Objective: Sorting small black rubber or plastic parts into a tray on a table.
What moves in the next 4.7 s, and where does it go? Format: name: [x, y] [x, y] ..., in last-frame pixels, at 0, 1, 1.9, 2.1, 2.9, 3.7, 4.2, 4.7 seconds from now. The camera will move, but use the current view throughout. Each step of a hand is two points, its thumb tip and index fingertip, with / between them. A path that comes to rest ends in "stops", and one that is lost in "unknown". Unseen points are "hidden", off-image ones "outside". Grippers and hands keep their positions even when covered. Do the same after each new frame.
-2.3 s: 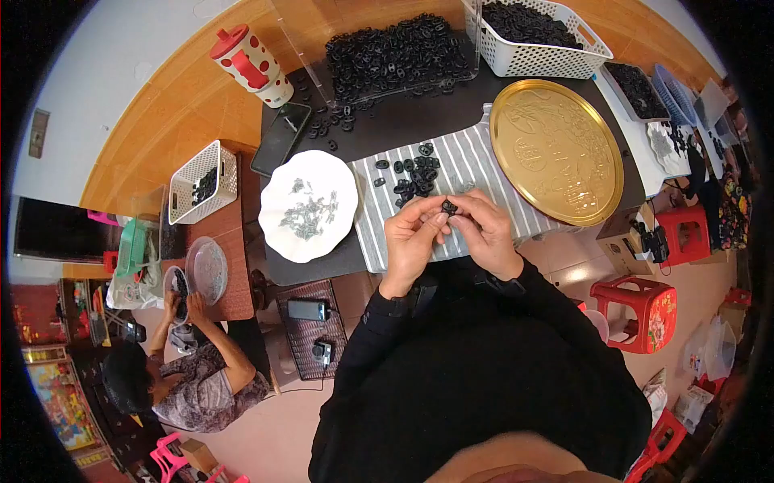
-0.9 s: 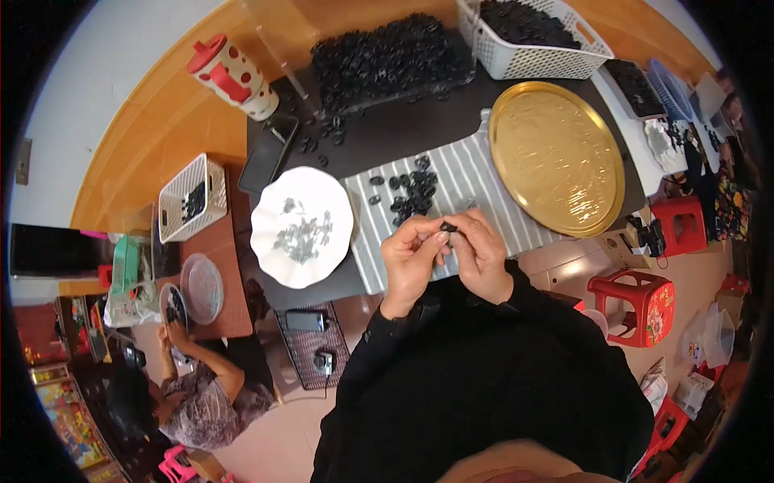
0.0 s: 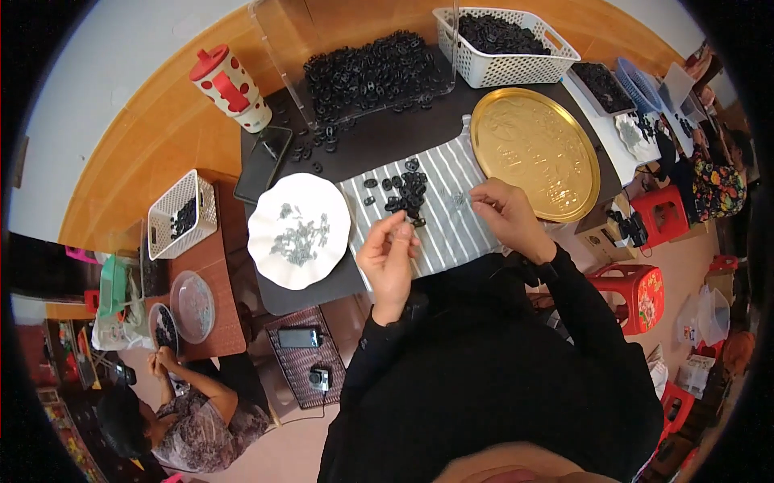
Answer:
black oval plastic part: [418, 222] [432, 230] [455, 235] [453, 232] [448, 230] [446, 227] [446, 230] [447, 234]
left hand: [408, 226]/[406, 213] [421, 234]/[419, 221] [450, 236]/[456, 224] [447, 234]/[454, 224] [442, 230]/[447, 220] [440, 230]/[444, 216] stops
right hand: [476, 207]/[473, 197] [438, 236]/[441, 232] [481, 208]/[472, 199] [474, 215]/[466, 205] [482, 227]/[480, 222] [454, 217]/[449, 217] [449, 221]/[448, 225] [444, 222]/[448, 227]

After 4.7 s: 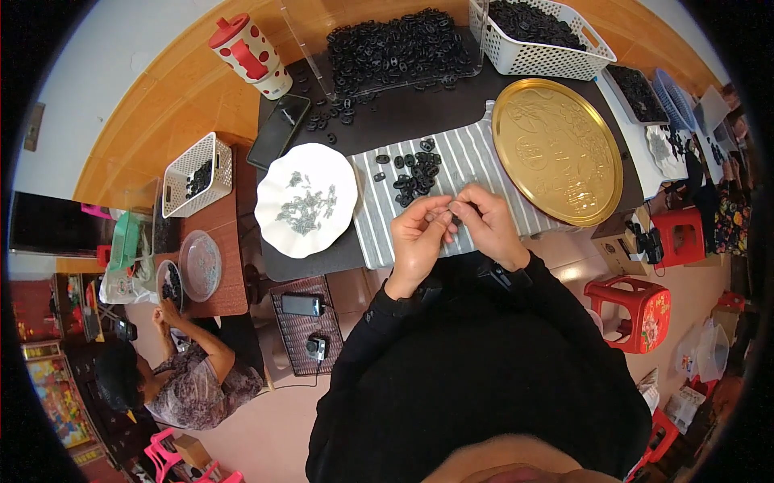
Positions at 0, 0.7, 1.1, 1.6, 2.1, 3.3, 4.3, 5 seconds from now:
black oval plastic part: [455, 219] [389, 206] [398, 202] [402, 202] [405, 201] [402, 206] [456, 212] [458, 215]
black oval plastic part: hidden hidden hidden [444, 197] [445, 201] [448, 219] [468, 201] [464, 201]
left hand: [449, 214]/[451, 197] [382, 211]/[379, 194] [395, 209]/[392, 194] [397, 208]/[395, 194] [400, 208]/[400, 192] [395, 210]/[395, 195] [450, 212]/[453, 197] [453, 213]/[456, 199]
right hand: [454, 206]/[457, 211] [444, 210]/[440, 204] [434, 197]/[434, 189] [456, 203]/[455, 192] [452, 206]/[455, 198] [466, 218]/[470, 213] [476, 198]/[466, 190] [473, 200]/[463, 195]

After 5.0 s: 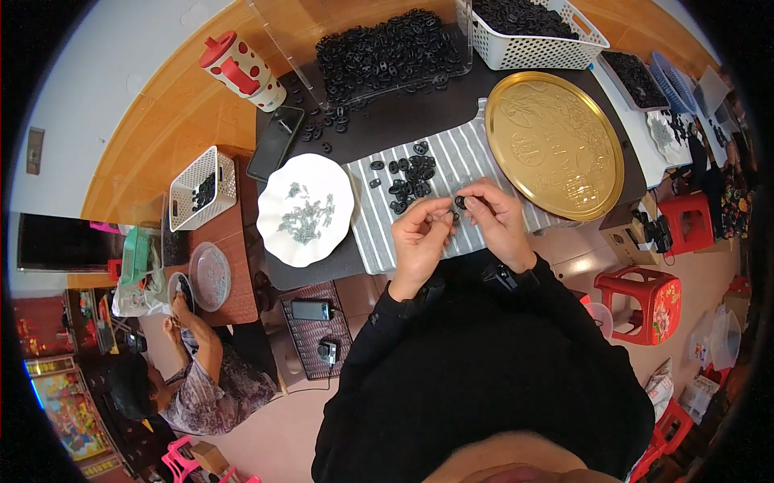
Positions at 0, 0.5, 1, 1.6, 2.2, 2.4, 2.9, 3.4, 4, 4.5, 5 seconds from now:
black oval plastic part: [460, 202] [454, 207] [455, 206] [454, 206] [455, 210] [455, 210] hidden hidden [453, 220] [445, 223] hidden
left hand: [450, 215]/[452, 200] [449, 214]/[450, 198] [445, 212]/[446, 196] [446, 215]/[446, 194] [447, 217]/[447, 202] [448, 217]/[447, 202] [442, 228]/[443, 226] [443, 231]/[447, 229] [451, 233]/[451, 212] [443, 230]/[443, 215] [451, 232]/[445, 201]
right hand: [469, 200]/[459, 196] [463, 206]/[455, 201] [458, 213]/[452, 200] [458, 217]/[452, 194] [459, 217]/[450, 197] [458, 217]/[451, 198] [465, 234]/[452, 219] [465, 233]/[459, 225] [461, 220]/[455, 215] [453, 223]/[446, 224] [530, 49]/[515, 44]

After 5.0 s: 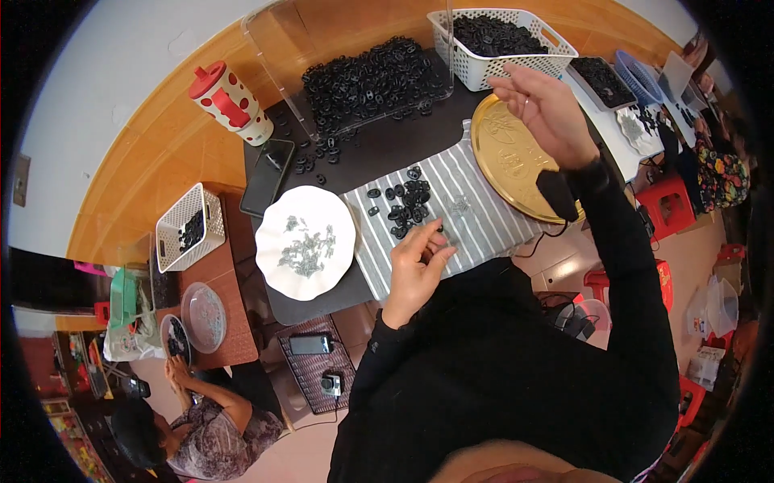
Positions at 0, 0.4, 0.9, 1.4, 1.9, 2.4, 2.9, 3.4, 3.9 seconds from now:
black oval plastic part: [439, 227] [439, 227] [439, 227] [439, 227] [457, 243] [457, 238] [455, 230] stops
left hand: [451, 251]/[443, 222] [417, 236]/[420, 227] [407, 233]/[406, 222] [413, 234]/[411, 224] [451, 251]/[444, 239] [451, 242]/[448, 238] [449, 236]/[447, 231] stops
right hand: [514, 71]/[499, 67] [472, 209]/[469, 200] [445, 226]/[445, 221] [476, 226]/[473, 222] [475, 215]/[477, 209] [478, 213]/[474, 211] stops

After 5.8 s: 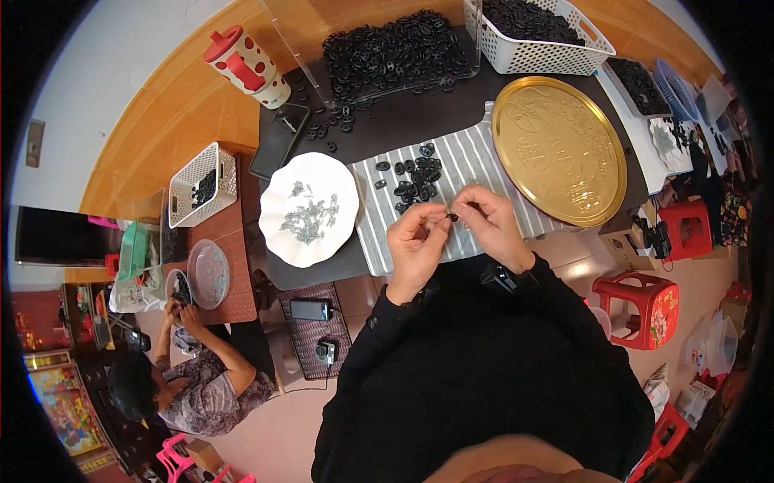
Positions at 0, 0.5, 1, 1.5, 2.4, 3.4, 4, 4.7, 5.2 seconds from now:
black oval plastic part: [452, 217] [449, 218] [448, 218] [416, 208] [419, 211] [428, 203] [403, 204] [415, 201] [449, 204]
black oval plastic part: hidden hidden hidden hidden [484, 214] [450, 224] [460, 221] [471, 219] [471, 219]
left hand: [446, 220]/[445, 207] [446, 222]/[443, 211] [445, 222]/[445, 211] [412, 217]/[407, 204] [414, 216]/[409, 204] [430, 206]/[420, 187] [404, 210]/[393, 194] [416, 210]/[408, 194] [444, 211]/[439, 193]
right hand: [456, 210]/[456, 212] [453, 210]/[457, 212] [457, 217]/[453, 197] [449, 182]/[440, 171] [492, 217]/[489, 210] [453, 226]/[448, 214] [439, 219]/[438, 216] [505, 217]/[502, 214] [510, 212]/[511, 207]

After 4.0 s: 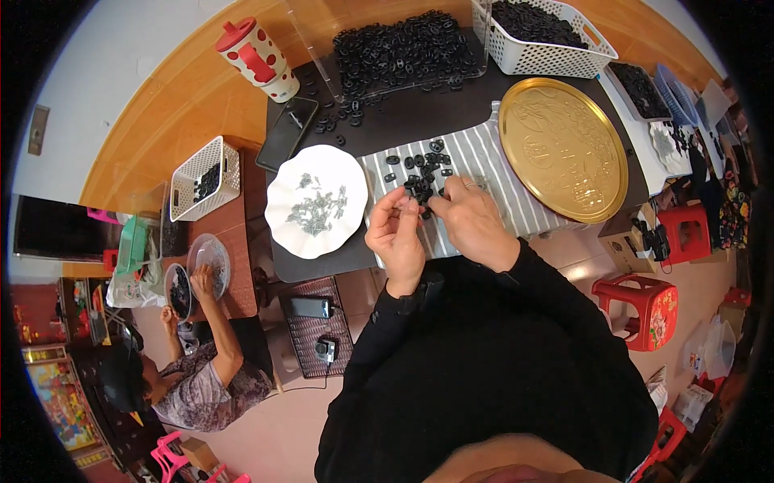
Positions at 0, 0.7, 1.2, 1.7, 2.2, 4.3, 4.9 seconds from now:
black oval plastic part: [411, 197] [422, 195] [456, 198] [463, 203] stops
black oval plastic part: hidden hidden hidden [483, 200] hidden [466, 199] [466, 200]
left hand: [412, 203]/[401, 187] [424, 203]/[416, 188] [451, 205]/[447, 188] [457, 206]/[455, 189] [455, 207]/[453, 190] [458, 208]/[460, 187] [460, 209]/[461, 190]
right hand: [446, 213]/[445, 211] [510, 212]/[507, 209] [515, 208]/[516, 203] [490, 204]/[482, 191] [508, 210]/[504, 205] [470, 210]/[467, 194] [471, 209]/[465, 191]

